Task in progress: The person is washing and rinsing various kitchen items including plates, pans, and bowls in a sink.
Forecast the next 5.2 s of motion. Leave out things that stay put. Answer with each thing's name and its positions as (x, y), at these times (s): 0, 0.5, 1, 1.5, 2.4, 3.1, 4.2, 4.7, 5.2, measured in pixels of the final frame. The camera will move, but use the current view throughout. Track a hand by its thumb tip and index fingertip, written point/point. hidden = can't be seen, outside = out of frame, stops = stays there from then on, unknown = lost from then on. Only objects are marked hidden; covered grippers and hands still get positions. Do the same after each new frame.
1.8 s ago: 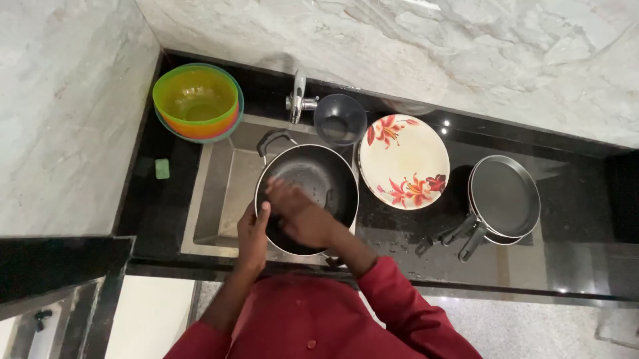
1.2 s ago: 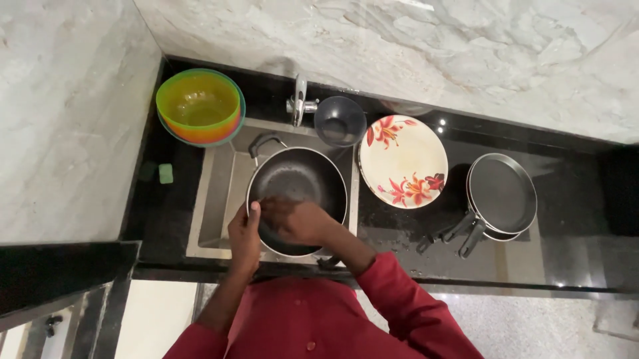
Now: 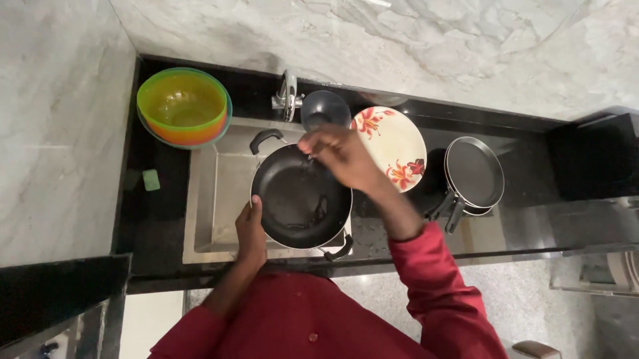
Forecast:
black two-handled wok: (302, 196) (308, 186) (312, 189) (298, 187) (318, 164) (332, 168) (360, 190) (354, 194) (377, 205)
white plate with red lilies: (388, 149) (388, 149) (388, 149) (388, 149) (388, 149) (388, 149) (388, 149) (389, 152) (404, 148)
left hand: (254, 197)/(266, 198) (258, 198)/(269, 197) (262, 202)/(272, 204) (244, 204)/(257, 200) (250, 152)/(293, 152) (257, 133)/(295, 126) (305, 228)/(304, 205) (301, 231)/(293, 207) (328, 236)/(321, 213)
right hand: (314, 143)/(303, 144) (271, 199)/(266, 199) (272, 194)/(269, 188) (307, 202)/(305, 190) (355, 206)/(373, 168) (374, 192)/(413, 181) (395, 213)/(388, 206) (391, 192)/(389, 195) (418, 188)/(414, 184)

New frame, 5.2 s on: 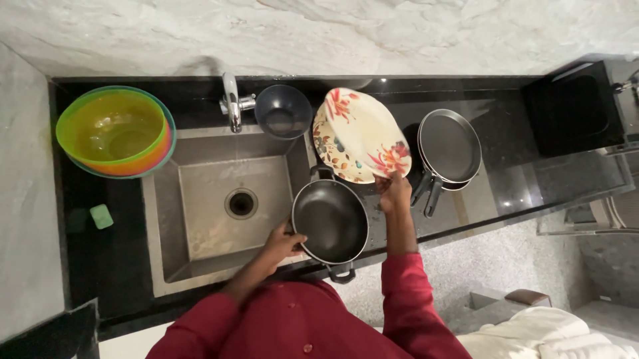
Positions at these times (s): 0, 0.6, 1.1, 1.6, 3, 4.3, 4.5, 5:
white plate with red lilies: (367, 135) (295, 169) (233, 176) (203, 178) (210, 188) (217, 193) (219, 194) (226, 195)
left hand: (304, 238)/(295, 213) (295, 221)/(292, 213) (199, 210)/(203, 197) (171, 223)/(181, 213) (166, 230)/(183, 222) (167, 233)/(184, 223) (166, 233)/(188, 223) (171, 229)/(191, 221)
right hand: (393, 170)/(389, 166) (336, 207)/(345, 191) (287, 203)/(291, 178) (237, 183)/(249, 149) (249, 207)/(234, 181) (235, 250)/(209, 229) (248, 197)/(241, 167) (226, 258)/(204, 236)

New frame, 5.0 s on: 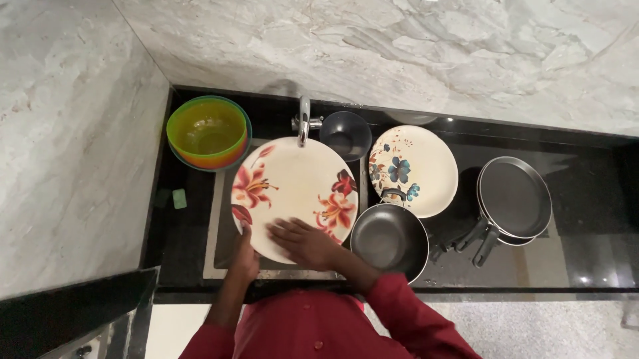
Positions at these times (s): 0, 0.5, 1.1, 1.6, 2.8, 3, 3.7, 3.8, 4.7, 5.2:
left hand: (242, 223)/(259, 219) (247, 223)/(260, 222) (247, 224)/(261, 224) (232, 224)/(249, 225) (244, 222)/(258, 225) (236, 225)/(251, 224) (240, 224)/(254, 223) (240, 224)/(254, 224) (251, 204)/(264, 205) (338, 209)/(325, 172)
right hand: (284, 257)/(269, 233) (275, 208)/(264, 190) (301, 193)/(302, 165) (309, 240)/(296, 212) (267, 226)/(263, 197) (288, 251)/(276, 223) (288, 251)/(275, 223) (303, 229)/(297, 199) (354, 205)/(356, 194) (353, 218)/(351, 210)

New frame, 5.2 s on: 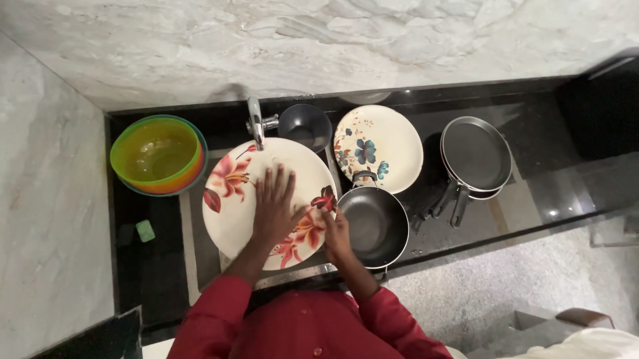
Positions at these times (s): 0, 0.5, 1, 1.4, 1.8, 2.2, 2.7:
white plate with red lilies: (270, 203) (274, 199) (283, 192) (283, 194) (281, 208) (270, 200) (276, 207)
left hand: (306, 203)/(285, 169) (304, 199)/(289, 163) (300, 208)/(282, 172) (299, 211)/(279, 173) (256, 189)/(222, 161) (226, 217)/(233, 214) (224, 223)/(232, 225)
right hand: (324, 210)/(321, 202) (326, 214)/(322, 208) (333, 212)/(329, 207) (333, 213)/(330, 207) (332, 217)/(327, 211) (308, 205)/(336, 182) (241, 202)/(243, 172)

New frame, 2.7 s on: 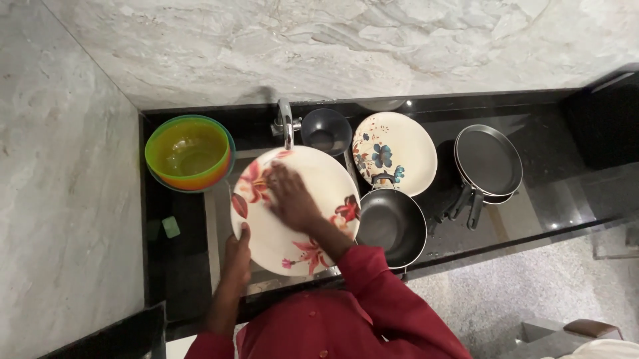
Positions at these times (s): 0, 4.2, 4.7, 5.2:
white plate with red lilies: (296, 210) (317, 193) (342, 224) (320, 196)
right hand: (265, 203)/(268, 174) (366, 197)/(363, 193) (385, 218)/(381, 215) (367, 197)/(363, 194)

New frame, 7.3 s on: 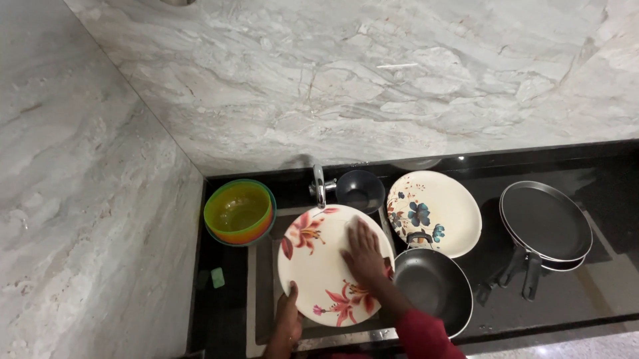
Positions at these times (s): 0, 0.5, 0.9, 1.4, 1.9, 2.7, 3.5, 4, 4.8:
white plate with red lilies: (335, 265) (329, 266) (336, 270) (329, 266) (328, 268) (322, 273) (342, 268) (323, 275) (326, 253)
left hand: (292, 283)/(301, 280) (285, 285)/(293, 283) (287, 284)/(294, 282) (279, 283)/(290, 280) (280, 285)/(288, 281) (274, 296)/(286, 294) (290, 290)/(288, 288) (284, 269)/(295, 268) (288, 279)/(293, 271)
right hand: (342, 251)/(352, 224) (323, 303)/(312, 273) (307, 280)/(306, 251) (310, 260)/(311, 232) (329, 259)/(332, 229) (298, 287)/(291, 261) (382, 276)/(376, 278) (352, 306)/(337, 282) (378, 259)/(371, 253)

